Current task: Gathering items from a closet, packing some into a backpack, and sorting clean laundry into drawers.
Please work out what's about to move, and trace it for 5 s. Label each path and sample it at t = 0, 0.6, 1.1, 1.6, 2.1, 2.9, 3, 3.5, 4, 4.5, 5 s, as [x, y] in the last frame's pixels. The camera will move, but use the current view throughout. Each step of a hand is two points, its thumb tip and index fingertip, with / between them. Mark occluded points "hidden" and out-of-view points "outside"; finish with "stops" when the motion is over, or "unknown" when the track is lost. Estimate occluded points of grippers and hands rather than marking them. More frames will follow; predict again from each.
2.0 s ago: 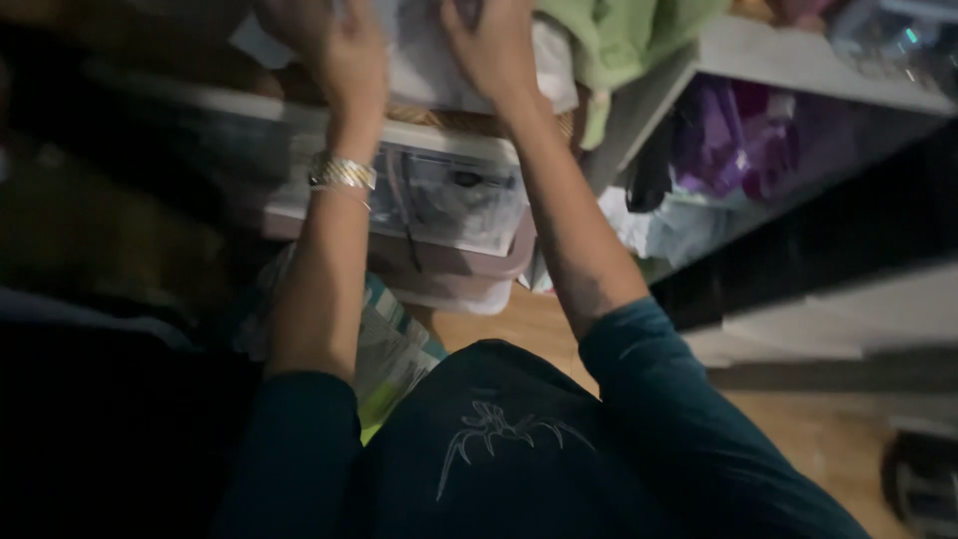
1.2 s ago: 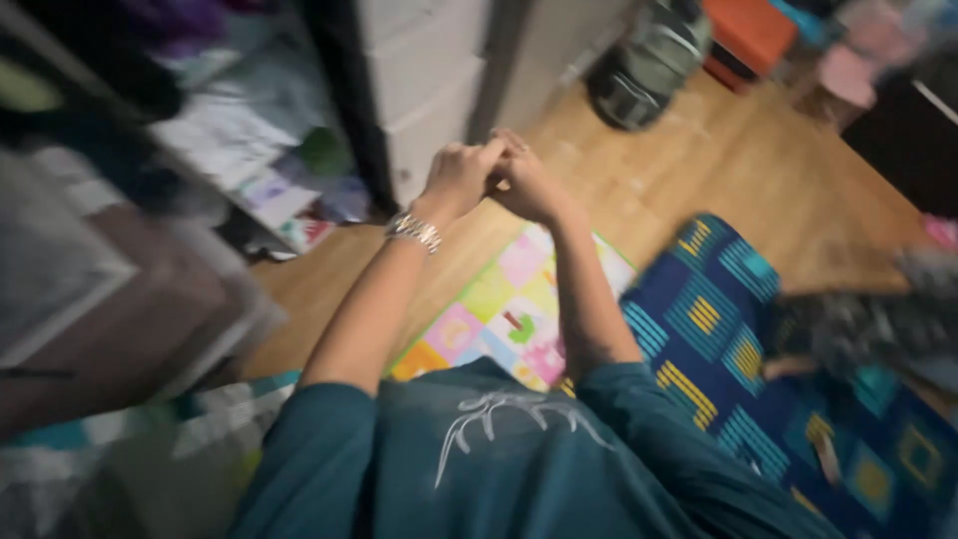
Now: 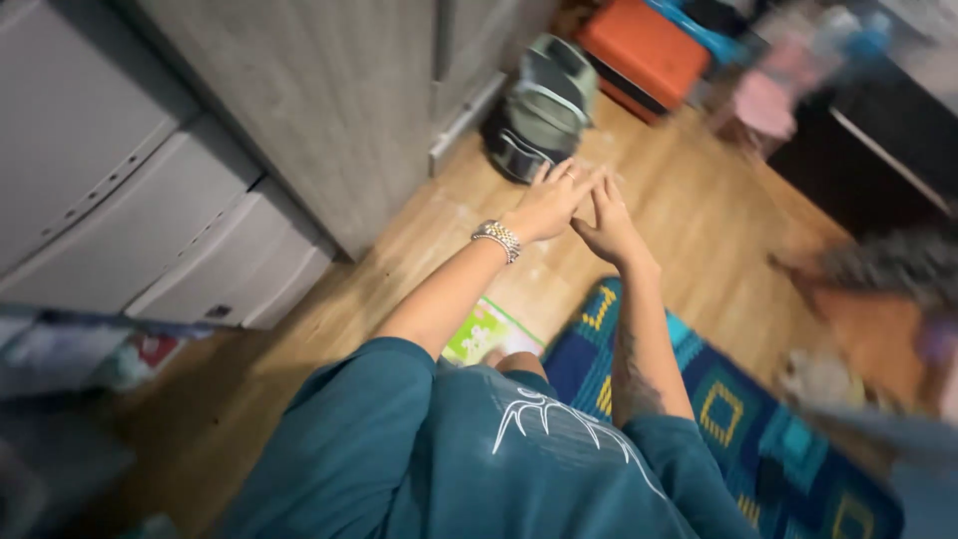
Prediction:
green and gray backpack: [542, 108] [542, 108] [542, 108] [542, 108] [522, 125] [529, 122] [532, 120] [555, 110] [562, 103] [560, 100] [613, 86]
blue tie-dye zipper pouch: hidden hidden hidden hidden [486, 136] [486, 136] [486, 136] [486, 136] [493, 128] [505, 124] [497, 99]
pink and black box: hidden hidden hidden hidden [540, 124] [536, 125] [541, 123] [551, 103] [575, 99] [568, 117] [568, 117]
left hand: [572, 207]/[598, 164] [547, 112]/[548, 56] [582, 79]/[571, 37] [585, 111]/[560, 96] [534, 135]/[530, 132] [526, 149]/[516, 149] [526, 146]/[516, 147] [527, 143]/[519, 146] [511, 121]/[500, 120] [556, 117]/[549, 111] [542, 89]/[523, 90]
right hand: [567, 221]/[586, 168] [562, 119]/[548, 67] [599, 76]/[577, 39] [596, 97]/[590, 92] [525, 128]/[523, 128] [508, 136]/[500, 128] [512, 133]/[502, 126] [517, 93]/[508, 85] [537, 90]/[531, 77] [520, 102]/[507, 102] [549, 94]/[528, 84]

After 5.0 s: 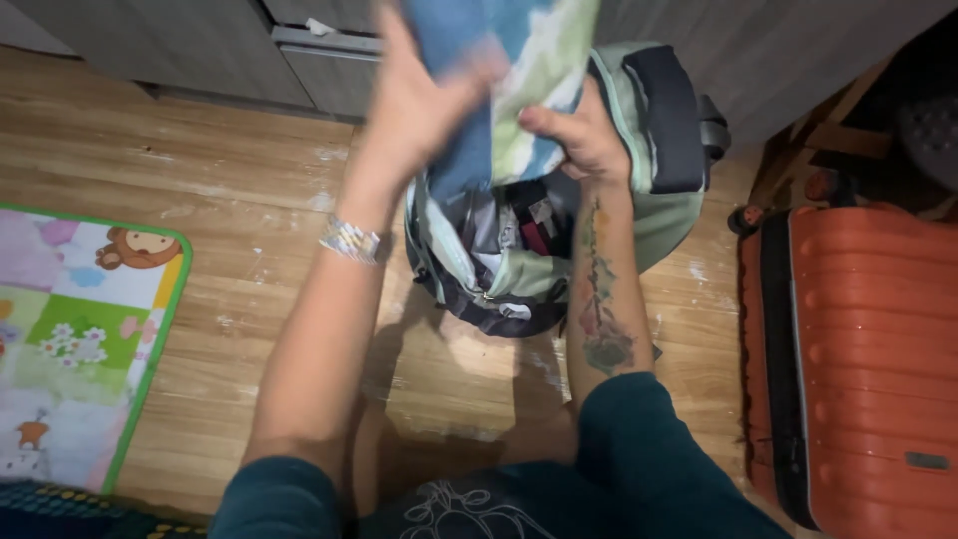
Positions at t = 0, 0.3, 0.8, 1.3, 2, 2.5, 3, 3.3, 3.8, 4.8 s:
blue tie-dye zipper pouch: [506, 82] [511, 113] [577, 118] [482, 189] [505, 134] [499, 142] [525, 139] [499, 136] [520, 143] [561, 122]
bundle of lavender and striped garments: hidden hidden hidden hidden [529, 96] [525, 118] [520, 139] [507, 138] [485, 138] [339, 108]
small white garment: hidden hidden hidden hidden [492, 156] [480, 139] [441, 153] [486, 146] [427, 135] [208, 131]
left hand: [459, 34]/outside [493, 102]/[453, 49] [475, 173]/[477, 161] [388, 90]/[391, 82] [454, 157]/[448, 68] [501, 179]/[488, 126] [452, 141]/[445, 122] [482, 155]/[473, 124] [479, 141]/[462, 117] [253, 112]/[276, 56]
right hand: [525, 121]/[523, 59] [527, 126]/[524, 87] [590, 129]/[559, 111] [524, 186]/[505, 179] [536, 150]/[503, 135] [519, 146]/[513, 127] [571, 128]/[558, 140] [536, 136]/[531, 115] [547, 131]/[538, 103] [616, 124]/[602, 112]

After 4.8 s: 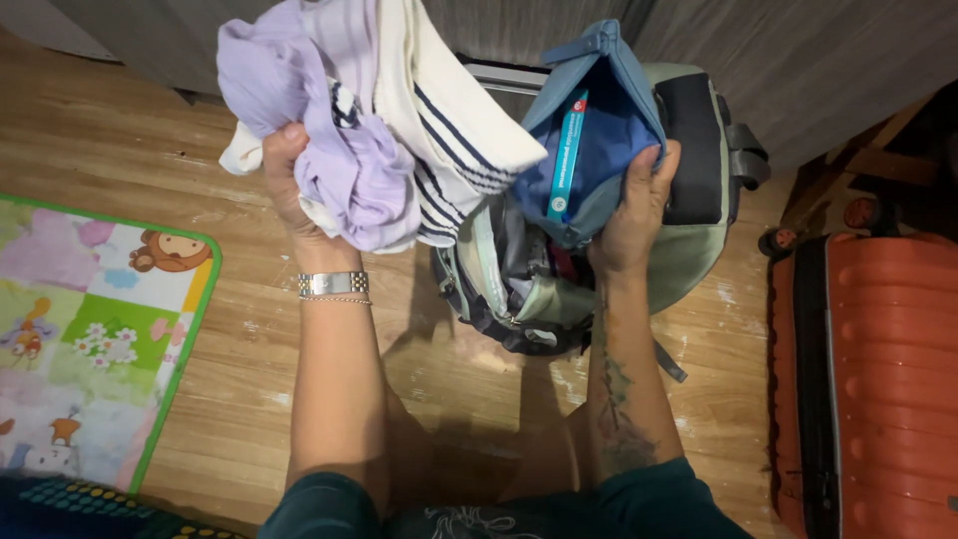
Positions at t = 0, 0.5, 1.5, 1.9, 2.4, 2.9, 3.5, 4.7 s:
blue tie-dye zipper pouch: [588, 138] [596, 135] [595, 150] [594, 147] [609, 152] [589, 187] [509, 279] [507, 291]
bundle of lavender and striped garments: [374, 127] [374, 127] [394, 129] [393, 125] [519, 213] [525, 224] [461, 209] [511, 161]
small white garment: [247, 150] [257, 151] [290, 148] [286, 142] [517, 187] [527, 229] [457, 165] [508, 207]
left hand: [292, 132]/[315, 76] [299, 127]/[326, 80] [350, 134]/[365, 77] [362, 127]/[382, 85] [537, 205]/[548, 174] [533, 247]/[550, 211] [479, 176]/[480, 149] [503, 204]/[555, 147]
right hand: [653, 149]/[638, 135] [665, 145]/[648, 132] [663, 148]/[646, 140] [662, 146]/[645, 138] [653, 158]/[636, 147] [642, 156]/[629, 144] [568, 197]/[575, 221] [533, 212]/[542, 171]

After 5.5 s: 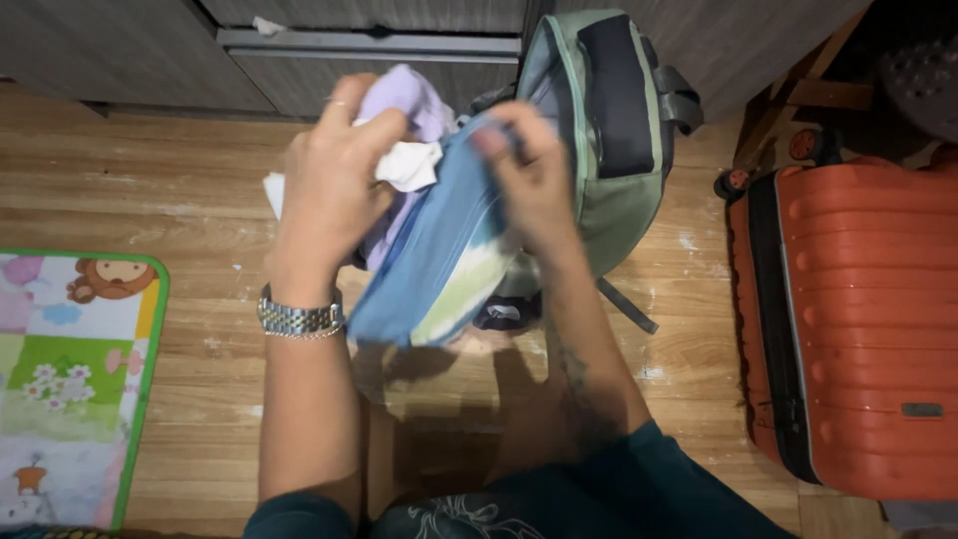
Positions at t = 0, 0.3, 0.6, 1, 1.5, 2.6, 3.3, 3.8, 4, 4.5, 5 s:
blue tie-dye zipper pouch: [442, 247] [523, 162] [635, 105] [589, 121] hidden [532, 197] [532, 197] hidden hidden hidden hidden
bundle of lavender and striped garments: [397, 150] [346, 158] [354, 146] [344, 145] [472, 140] [381, 122] [381, 139] [446, 166] [410, 137] [399, 130] [352, 147]
small white garment: [407, 165] [342, 142] [232, 111] [223, 111] [375, 105] [268, 103] [257, 121] [365, 136] [291, 120] [285, 111] [173, 100]
white patterned pouch: hidden hidden hidden hidden hidden hidden [502, 164] [523, 147] [579, 111] hidden hidden
left hand: [395, 156]/[395, 136] [340, 148]/[348, 122] [283, 102]/[271, 87] [277, 86]/[259, 88] [417, 98]/[403, 81] [318, 80]/[294, 64] [314, 98]/[293, 84] [402, 126]/[388, 101] [350, 106]/[327, 80] [337, 98]/[315, 75] [261, 84]/[241, 44]
right hand: [476, 143]/[478, 131] [661, 85]/[645, 98] [754, 112]/[738, 106] [657, 88]/[659, 90] [507, 169]/[527, 143] [485, 216]/[489, 210] [515, 186]/[519, 188] [565, 150]/[531, 121] [566, 154]/[598, 83] [513, 182]/[522, 134] [403, 55]/[376, 51]

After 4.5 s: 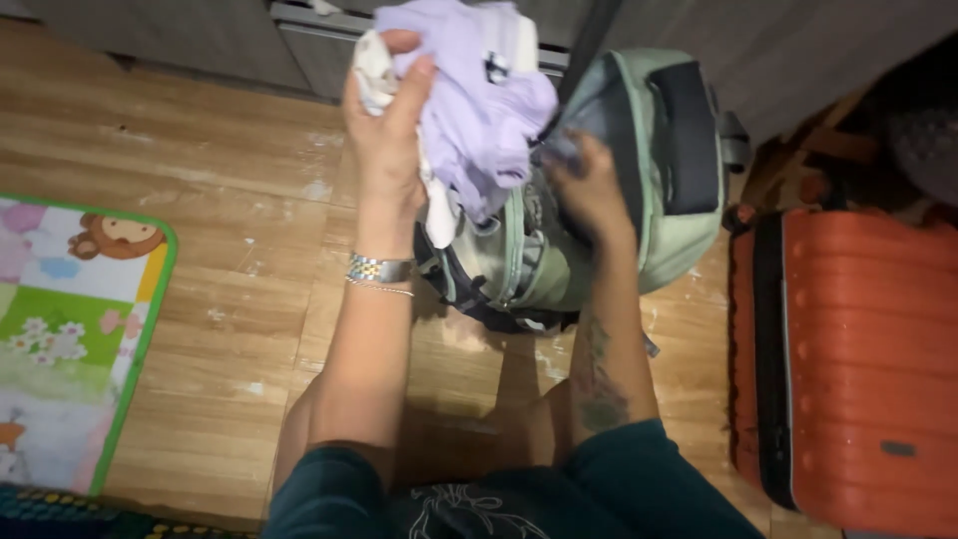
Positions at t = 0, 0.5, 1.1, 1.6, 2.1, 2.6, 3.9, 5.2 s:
small white garment: [376, 72] [314, 39] hidden hidden hidden hidden hidden hidden
left hand: [428, 66]/[409, 41] [403, 35]/outside unknown
right hand: [554, 175]/[568, 130] [523, 29]/[485, 24] unknown

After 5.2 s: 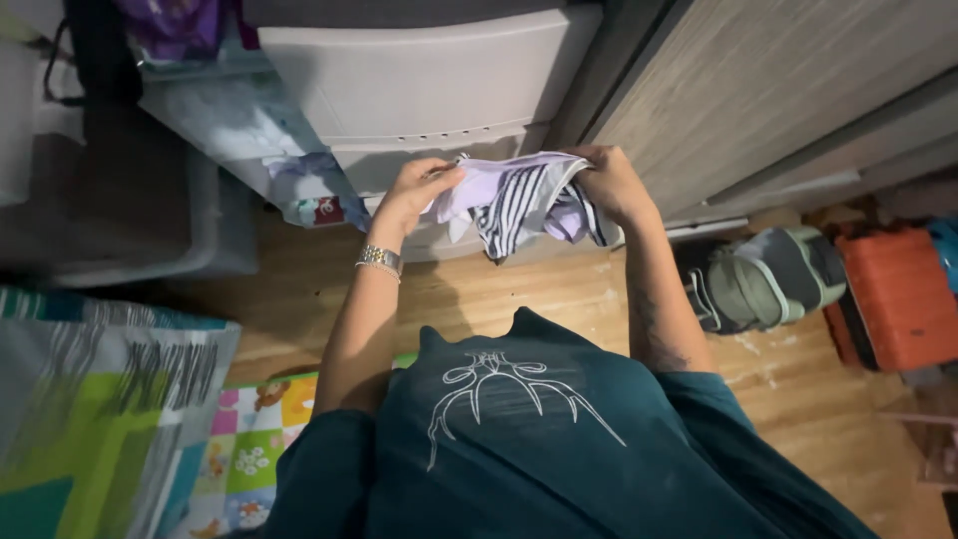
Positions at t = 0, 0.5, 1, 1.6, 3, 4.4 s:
bundle of lavender and striped garments: [524, 202] [574, 223] [573, 231] [608, 273] [618, 294] [623, 313]
small white garment: [437, 202] [437, 215] [420, 206] [434, 212] [465, 302] [396, 121]
light gray plastic drawer: [427, 157] [434, 161] [431, 175] [429, 177] [446, 233] [446, 233]
left hand: [458, 175]/[457, 170] [437, 173]/[438, 171] [415, 178]/[417, 172] [426, 187]/[419, 178] [474, 305]/[459, 280] [371, 56]/[379, 55]
right hand: [570, 169]/[559, 155] [602, 190]/[592, 175] [644, 209]/[638, 180] [664, 242]/[647, 223] [640, 269]/[624, 258] [643, 279]/[627, 268]

